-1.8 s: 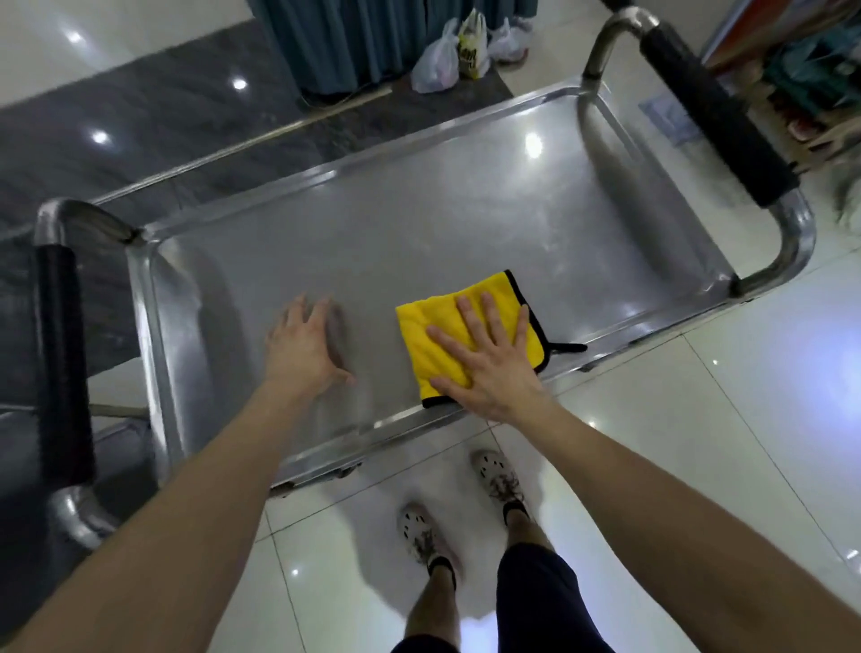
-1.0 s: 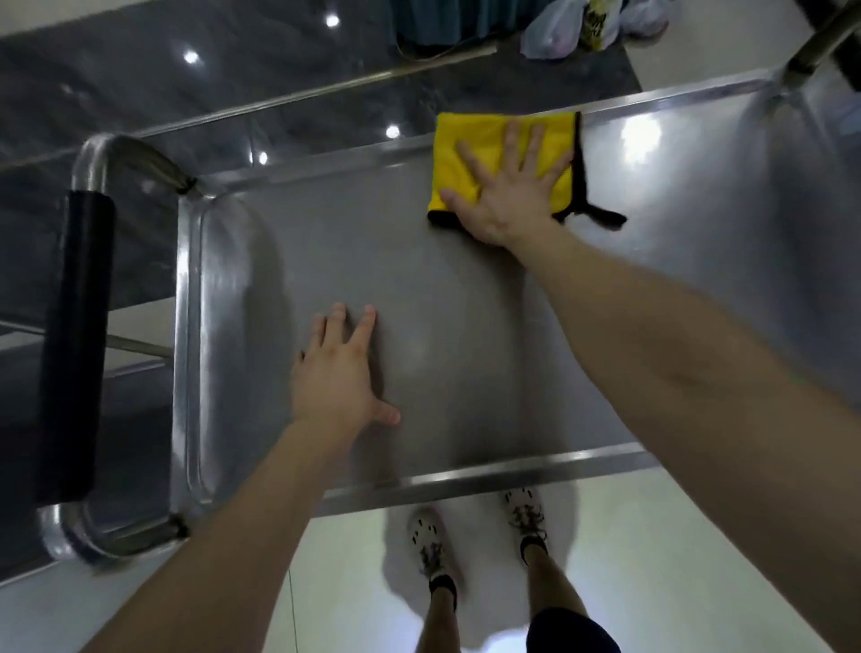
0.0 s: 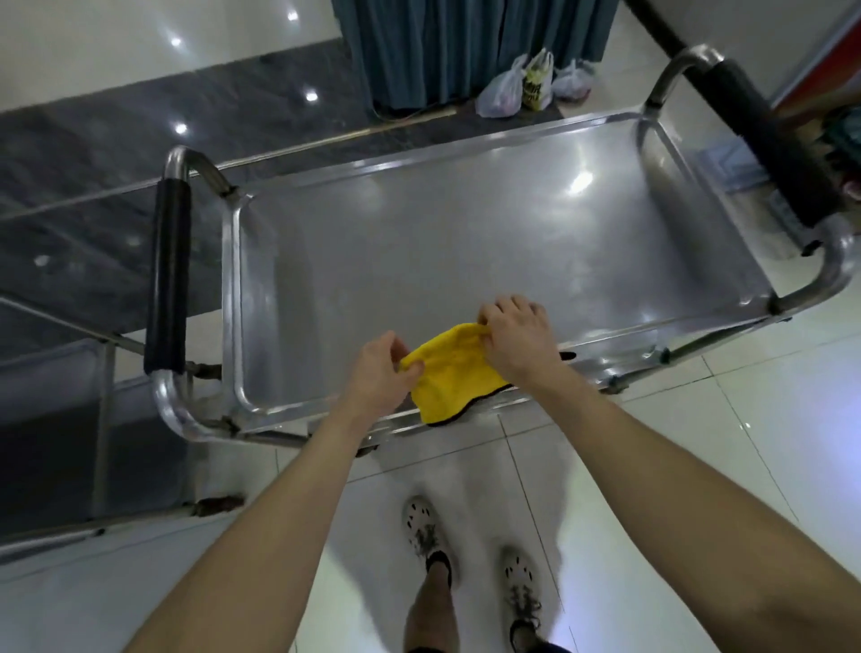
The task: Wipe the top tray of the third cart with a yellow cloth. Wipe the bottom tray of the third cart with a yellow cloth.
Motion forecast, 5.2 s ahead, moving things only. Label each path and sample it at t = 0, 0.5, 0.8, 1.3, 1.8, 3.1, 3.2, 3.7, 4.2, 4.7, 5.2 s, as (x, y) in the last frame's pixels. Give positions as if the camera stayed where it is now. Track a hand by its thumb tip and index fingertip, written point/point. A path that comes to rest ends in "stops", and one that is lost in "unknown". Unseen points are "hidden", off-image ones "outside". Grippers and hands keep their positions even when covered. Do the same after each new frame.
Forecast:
yellow cloth with black trim: (455, 370) (452, 498) (419, 488) (377, 410) (376, 384) (341, 356) (331, 369) (465, 366) (465, 365) (535, 338) (456, 353)
left hand: (419, 365)/(407, 360) (407, 481)/(399, 478) (376, 471)/(370, 475) (334, 424)/(331, 425) (290, 408)/(296, 428) (289, 406)/(296, 427) (289, 405)/(295, 427) (292, 408)/(286, 413) (413, 371)/(404, 354) (417, 369)/(396, 346) (410, 372)/(387, 349)
right hand: (493, 337)/(485, 327) (497, 471)/(494, 455) (468, 470)/(457, 460) (389, 407)/(393, 381) (347, 404)/(350, 367) (314, 375)/(319, 345) (301, 392)/(302, 362) (440, 377)/(447, 347) (439, 376)/(444, 349) (508, 344)/(519, 316) (439, 373)/(430, 348)

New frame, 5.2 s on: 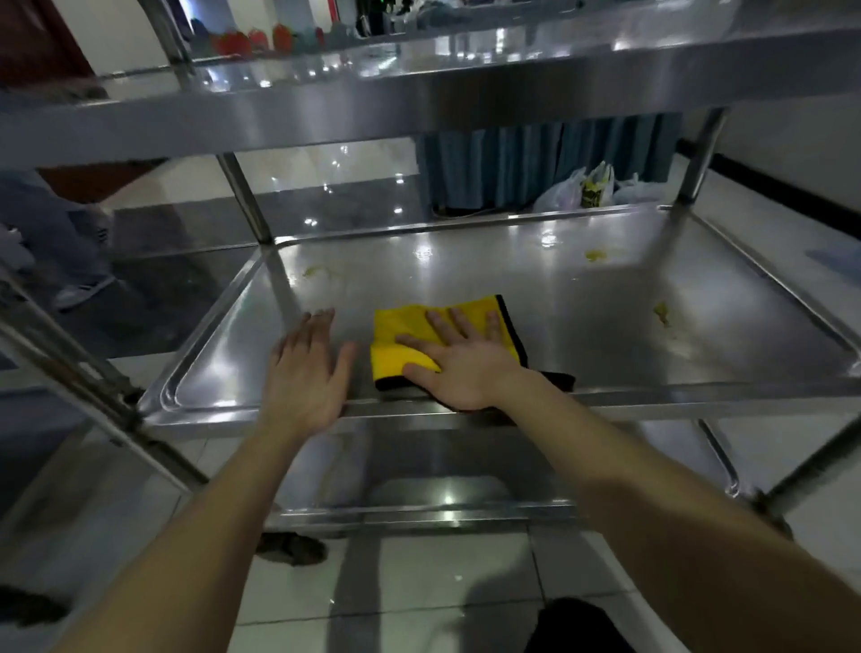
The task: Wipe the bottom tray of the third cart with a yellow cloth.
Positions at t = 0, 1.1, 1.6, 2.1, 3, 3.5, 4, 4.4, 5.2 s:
yellow cloth with black trim: (444, 342) (782, 322) (647, 345) (690, 276) (638, 284) (627, 339) (468, 325) (433, 363) (322, 365)
left hand: (349, 343)/(328, 313) (571, 338)/(534, 308) (554, 333)/(522, 300) (567, 336)/(532, 302) (575, 327)/(535, 290) (403, 342)/(386, 321) (354, 339)/(336, 315) (326, 337)/(322, 312) (212, 339)/(207, 316)
right hand: (405, 365)/(402, 331) (736, 322)/(736, 296) (617, 362)/(602, 326) (641, 281)/(650, 257) (599, 293)/(601, 267) (599, 355)/(583, 321) (433, 345)/(428, 314) (392, 383)/(390, 347) (280, 387)/(293, 351)

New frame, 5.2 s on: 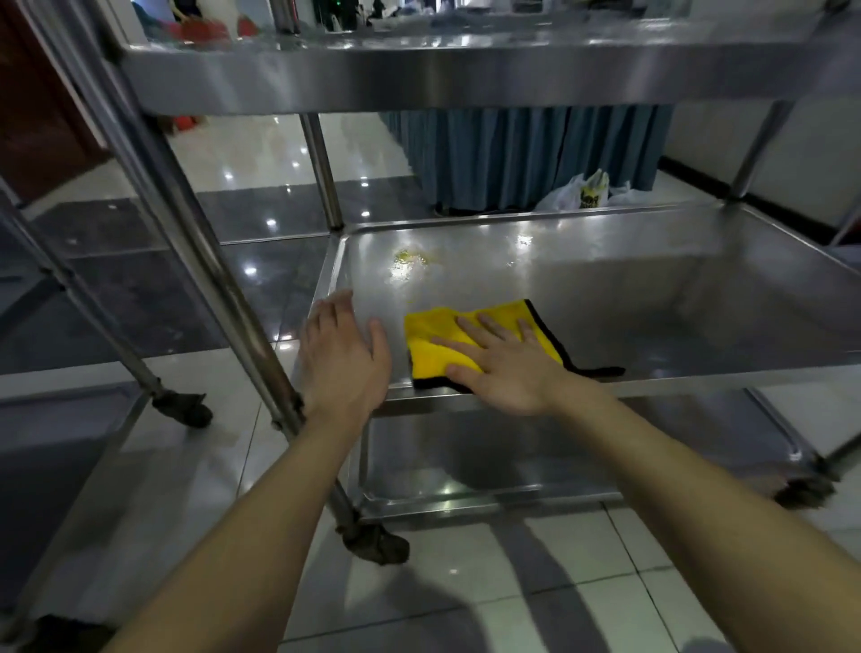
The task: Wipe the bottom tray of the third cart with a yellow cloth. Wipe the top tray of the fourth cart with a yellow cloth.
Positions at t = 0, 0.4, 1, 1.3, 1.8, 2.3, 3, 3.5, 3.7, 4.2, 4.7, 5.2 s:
yellow cloth with black trim: (479, 345) (483, 360) (375, 292) (367, 299) (442, 378) (543, 375) (845, 350) (836, 318) (838, 316) outside hidden outside
left hand: (368, 319)/(346, 298) (263, 355)/(213, 349) (280, 303)/(273, 353) (273, 298)/(267, 348) (275, 299)/(275, 338) (504, 376)/(477, 351) (724, 350)/(663, 323) (742, 338)/(682, 291) (737, 337)/(672, 293) (740, 386)/(687, 331) unknown
right hand: (446, 366)/(436, 333) (442, 376)/(436, 348) (327, 305)/(343, 281) (314, 312)/(330, 287) (428, 419)/(405, 372) (526, 410)/(503, 362) (817, 379)/(813, 334) (816, 345)/(815, 306) (851, 348)/(823, 316) outside unknown

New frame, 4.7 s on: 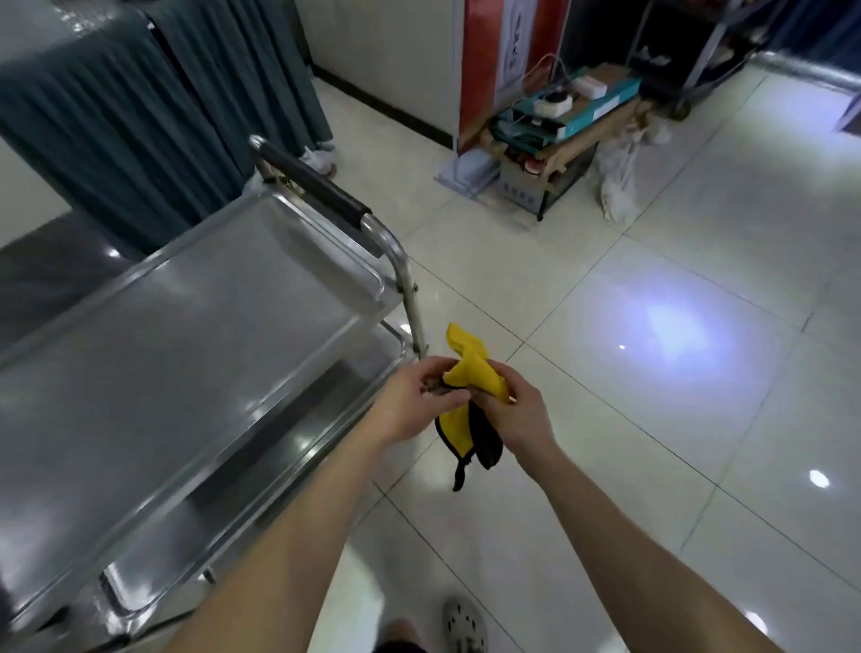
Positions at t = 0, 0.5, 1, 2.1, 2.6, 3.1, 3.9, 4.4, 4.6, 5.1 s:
yellow cloth with black trim: (470, 396) (521, 241) (483, 127) (202, 96) (128, 150) (158, 202) (217, 254) (291, 311) (273, 303) (336, 328)
left hand: (468, 395)/(462, 368) (516, 219)/(506, 210) (464, 107)/(460, 91) (189, 90)/(175, 89) (170, 169)/(181, 170) (193, 206)/(194, 215) (235, 242)/(245, 248) (289, 268)/(291, 266) (299, 256)/(311, 247) (315, 257)/(321, 258)
right hand: (469, 387)/(476, 363) (556, 239)/(552, 238) (501, 106)/(499, 108) (188, 81)/(182, 86) (119, 152)/(114, 157) (130, 199)/(138, 199) (189, 272)/(191, 280) (272, 317)/(274, 331) (278, 289)/(289, 304) (345, 303)/(359, 327)

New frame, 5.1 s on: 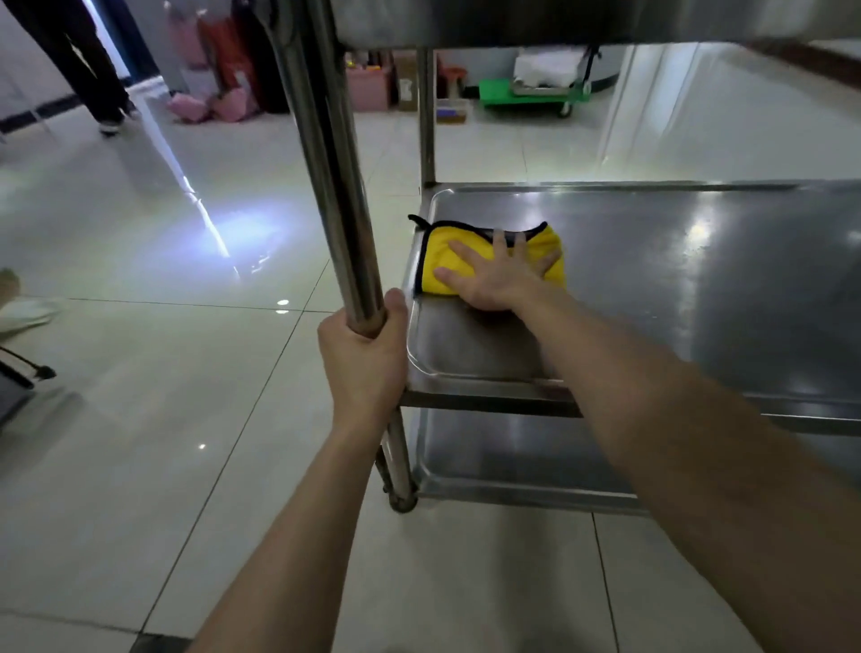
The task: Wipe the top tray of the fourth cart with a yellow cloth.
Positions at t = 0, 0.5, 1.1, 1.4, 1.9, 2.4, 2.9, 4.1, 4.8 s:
yellow cloth with black trim: (488, 260) (472, 290) (705, 359) (699, 362) (613, 246) (617, 334) outside outside outside
left hand: (395, 295)/(373, 348) (395, 298)/(379, 341) (415, 315)/(368, 337) (539, 301)/(495, 276) (530, 315)/(482, 279) (512, 298)/(479, 271) (703, 301)/(655, 292) (746, 316)/(688, 280) outside/(782, 297)
right hand: (437, 268)/(457, 238) (415, 308)/(429, 271) (644, 366)/(650, 325) (634, 370)/(638, 327) (563, 252)/(575, 225) (576, 349)/(562, 309) (818, 356)/(798, 314) outside outside

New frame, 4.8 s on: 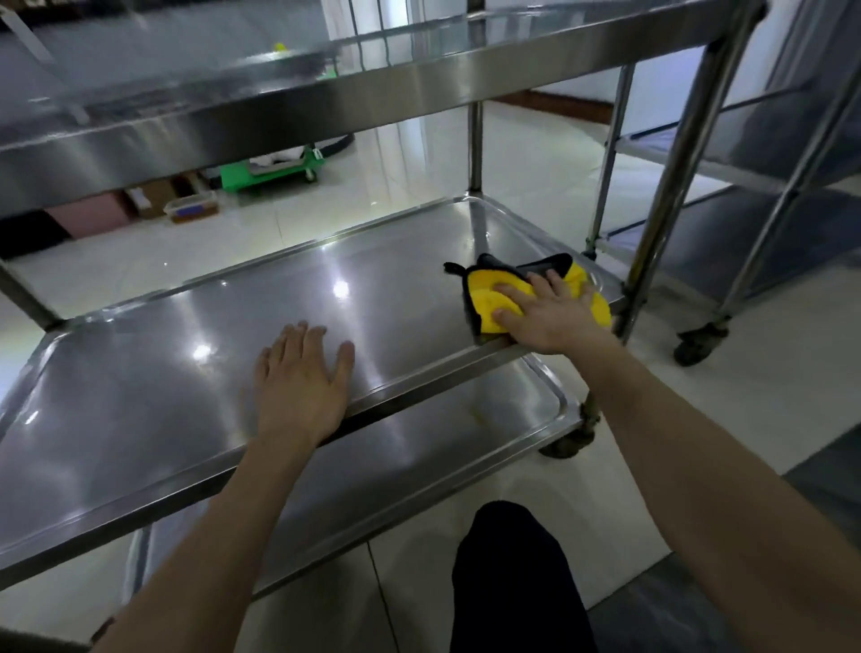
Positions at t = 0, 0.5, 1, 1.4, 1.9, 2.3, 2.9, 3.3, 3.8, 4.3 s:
yellow cloth with black trim: (533, 298) (523, 262) (435, 291) (539, 268) (433, 300) (535, 268) (473, 331) (441, 346) (159, 436) (42, 463)
left hand: (343, 344)/(322, 331) (398, 330)/(368, 307) (396, 326)/(367, 304) (394, 326)/(367, 305) (394, 323)/(364, 304) (397, 327)/(371, 310) (383, 316)/(360, 301) (230, 402)/(231, 379) outside outside
right hand: (496, 311)/(500, 287) (485, 273)/(494, 251) (407, 308)/(403, 287) (521, 280)/(519, 260) (413, 320)/(403, 299) (514, 279)/(510, 260) (461, 350)/(442, 327) (409, 371)/(405, 341) (89, 485)/(113, 431) outside/(5, 458)

